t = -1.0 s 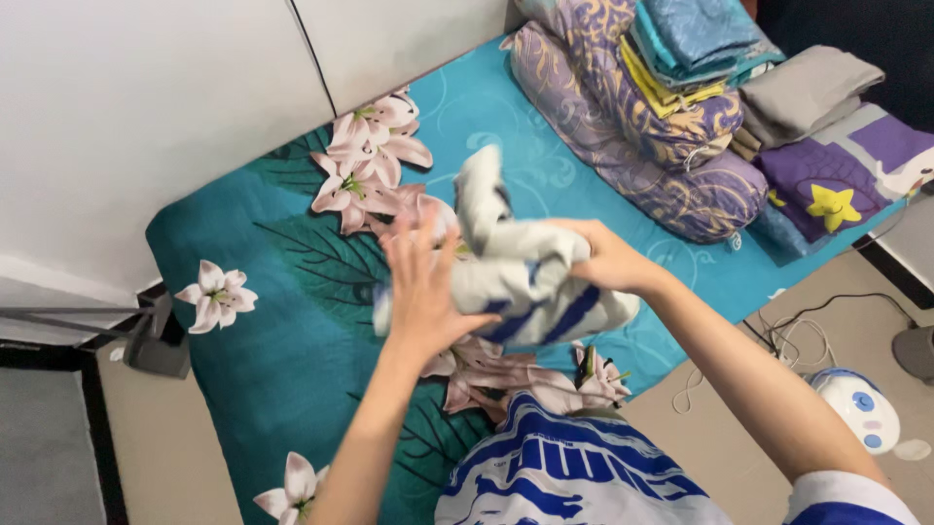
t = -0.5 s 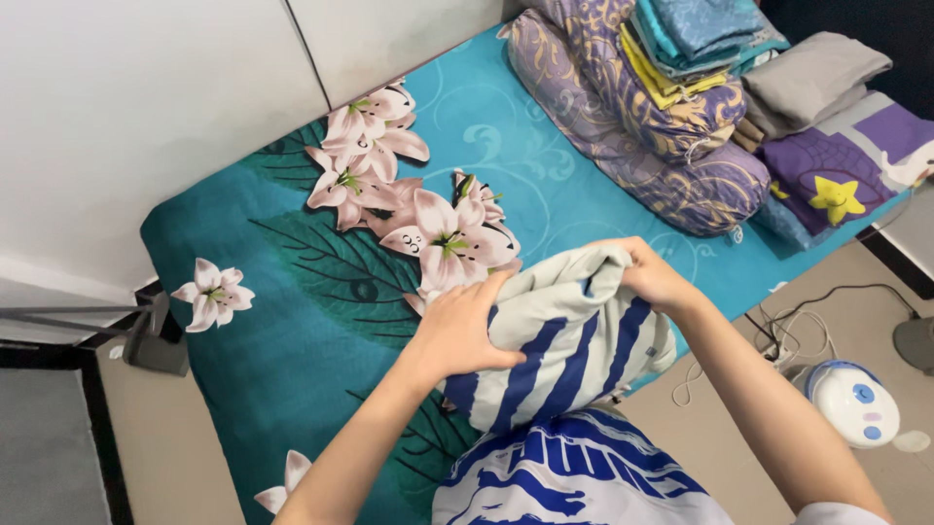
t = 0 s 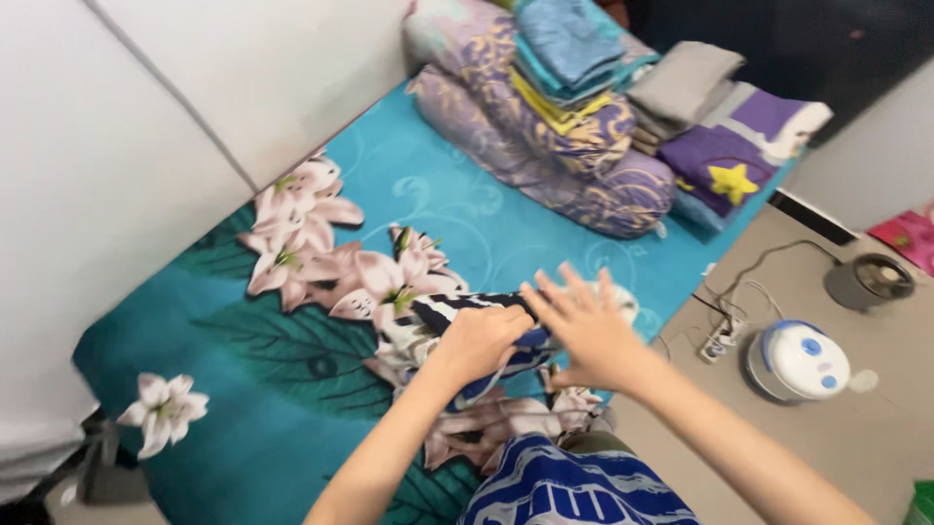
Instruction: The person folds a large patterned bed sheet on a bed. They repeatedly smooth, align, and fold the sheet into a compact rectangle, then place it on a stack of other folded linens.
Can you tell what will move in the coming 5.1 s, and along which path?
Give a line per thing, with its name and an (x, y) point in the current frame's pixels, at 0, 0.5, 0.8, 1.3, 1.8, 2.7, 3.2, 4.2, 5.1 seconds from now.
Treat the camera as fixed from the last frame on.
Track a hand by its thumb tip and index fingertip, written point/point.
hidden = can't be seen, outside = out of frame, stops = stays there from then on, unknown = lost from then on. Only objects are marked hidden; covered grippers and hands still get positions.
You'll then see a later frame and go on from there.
blue and white striped bed sheet: (504, 343) (694, 312) (805, 264) (835, 188) (788, 120) (788, 121) (723, 113) (844, 27) (771, 87)
left hand: (512, 345)/(530, 318) (613, 294)/(600, 226) (675, 271)/(658, 199) (713, 231)/(704, 192) (685, 213)/(690, 208) (685, 223)/(685, 202) (670, 189)/(667, 185) (798, 6)/outside (715, 133)/(685, 152)
right hand: (554, 379)/(523, 287) (685, 312)/(666, 296) (789, 282)/(756, 261) (841, 203)/(816, 193) (794, 194)/(774, 147) (804, 160)/(815, 143) (736, 201)/(689, 106) (822, 105)/(810, 56) (788, 153)/(774, 163)

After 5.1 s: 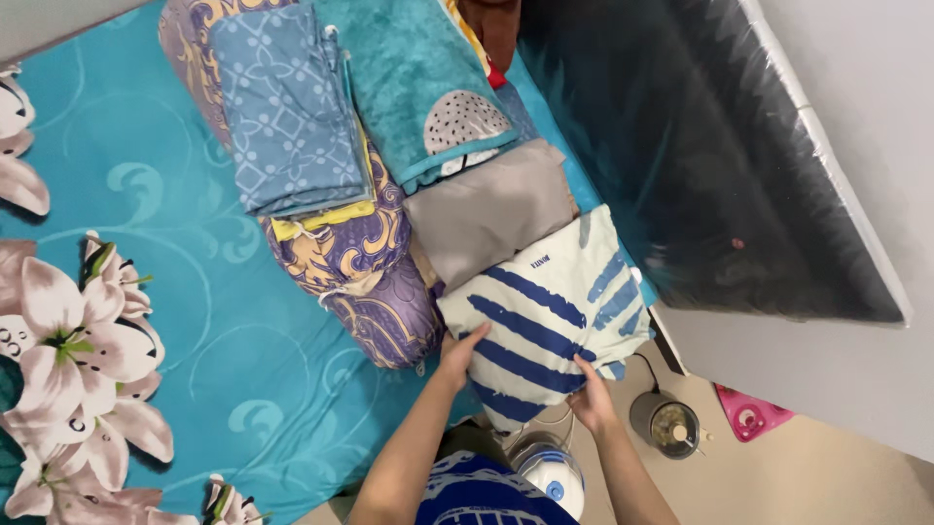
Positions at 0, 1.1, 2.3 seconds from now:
blue and white striped bed sheet: (543, 318) (541, 309) (474, 399)
left hand: (485, 323)/(463, 316) (515, 361)/(506, 305) (156, 492)/(142, 463)
right hand: (577, 360)/(570, 353) (513, 318)/(523, 285) (263, 418)/(250, 409)

